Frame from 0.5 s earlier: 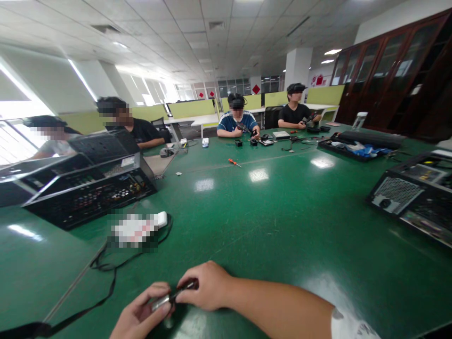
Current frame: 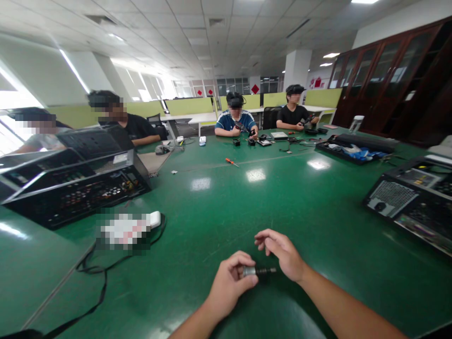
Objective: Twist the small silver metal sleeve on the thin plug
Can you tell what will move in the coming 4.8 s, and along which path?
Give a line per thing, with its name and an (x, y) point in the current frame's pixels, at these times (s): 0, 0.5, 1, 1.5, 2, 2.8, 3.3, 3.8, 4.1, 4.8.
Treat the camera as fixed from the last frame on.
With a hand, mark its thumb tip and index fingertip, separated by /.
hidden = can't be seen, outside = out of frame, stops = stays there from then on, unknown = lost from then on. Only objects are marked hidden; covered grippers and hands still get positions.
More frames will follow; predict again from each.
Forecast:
silver metal cylinder with thin shaft (plug): (251, 271) (241, 257) (242, 256) (242, 257) (241, 256) (240, 255) stops
small dark coil spring: (263, 271) (255, 254) (256, 255) (257, 254) (258, 253) (259, 251) (261, 249) (263, 247) stops
left hand: (258, 282)/(252, 271) (248, 262)/(244, 254) (249, 263)/(244, 255) (248, 263)/(244, 254) (248, 262)/(243, 253) (246, 260)/(241, 251) (246, 258)/(241, 250) stops
right hand: (264, 241)/(255, 241) (253, 264)/(249, 258) (252, 262)/(249, 260) (253, 260)/(250, 258) (253, 260)/(251, 258) (255, 258)/(252, 256) (256, 256)/(253, 253) (258, 254)/(255, 252) (259, 253)/(256, 251) (261, 252)/(259, 250)

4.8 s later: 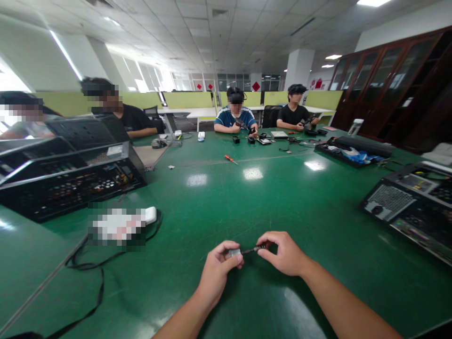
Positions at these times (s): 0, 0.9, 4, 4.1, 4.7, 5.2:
silver metal cylinder with thin shaft (plug): (237, 252) (236, 253) (139, 320) (171, 307) (238, 266) (240, 266)
small dark coil spring: (264, 245) (267, 245) (169, 297) (187, 298) (250, 261) (255, 262)
left hand: (243, 256)/(238, 248) (242, 256)/(238, 248) (159, 320)/(152, 308) (183, 313)/(174, 302) (246, 275)/(240, 261) (247, 274)/(241, 261)
right hand: (260, 252)/(258, 250) (264, 250)/(261, 248) (150, 313)/(156, 293) (191, 277)/(190, 267) (254, 269)/(250, 258) (250, 268)/(246, 266)

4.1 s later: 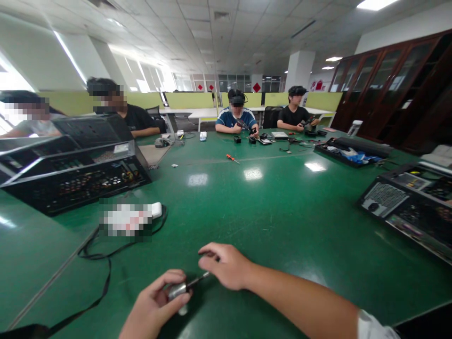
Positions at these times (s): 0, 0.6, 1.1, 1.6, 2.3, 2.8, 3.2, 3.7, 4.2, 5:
silver metal cylinder with thin shaft (plug): (180, 289) (241, 255) (243, 255) (242, 255) stops
small dark coil spring: (194, 282) (252, 251) (257, 252) (258, 252) (261, 250) (264, 248) (265, 247) (267, 245) (269, 245) (272, 245)
left hand: (191, 294)/(183, 286) (248, 263)/(243, 250) (250, 263)/(244, 251) (250, 262)/(244, 250) (249, 261)/(245, 253) stops
right hand: (198, 263)/(197, 255) (256, 258)/(252, 249) (252, 257)/(249, 256) (255, 257)/(251, 257) (256, 256)/(255, 256) (259, 254)/(257, 256) (259, 253)/(258, 255) (261, 252)/(260, 253) (263, 251)/(262, 252) (265, 252)/(264, 253)

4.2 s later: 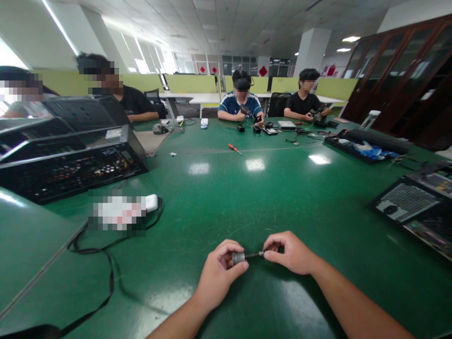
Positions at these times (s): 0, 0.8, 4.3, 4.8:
silver metal cylinder with thin shaft (plug): (240, 257) (240, 258) (159, 284) (226, 257)
small dark coil spring: (272, 249) (275, 249) (173, 277) (239, 252)
left hand: (248, 264)/(243, 255) (249, 265)/(244, 256) (182, 288)/(181, 269) (235, 267)/(229, 249)
right hand: (265, 256)/(264, 256) (267, 256)/(266, 257) (198, 276)/(203, 245) (240, 261)/(239, 234)

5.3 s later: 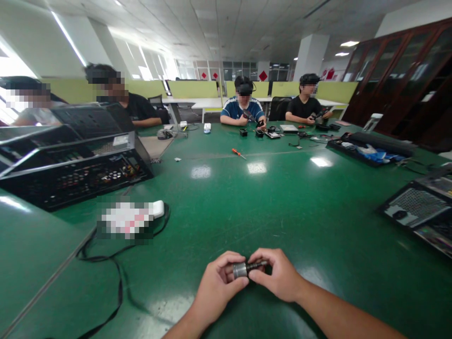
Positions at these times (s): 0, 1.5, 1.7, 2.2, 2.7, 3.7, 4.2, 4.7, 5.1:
small dark coil spring: (255, 265) (259, 265) (259, 265) (261, 264) (263, 262) (267, 260) (269, 259) (272, 257) (273, 256)
right hand: (251, 275)/(248, 269) (254, 273)/(251, 272) (254, 272)/(252, 271) (255, 272)/(253, 271) (257, 271)/(255, 269) (260, 270)/(260, 268) (261, 268)/(260, 267) stops

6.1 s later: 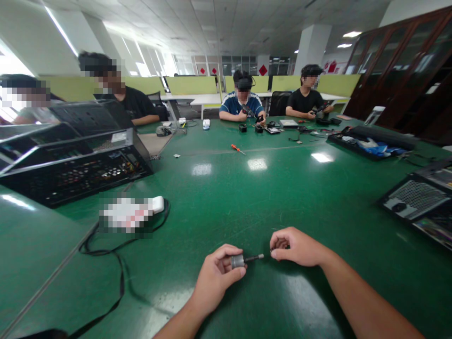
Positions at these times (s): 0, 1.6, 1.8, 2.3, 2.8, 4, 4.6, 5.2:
silver metal cylinder with thin shaft (plug): (239, 261) hidden hidden hidden (183, 304) (237, 253) stops
small dark coil spring: (281, 245) hidden hidden hidden (199, 299) (252, 252) stops

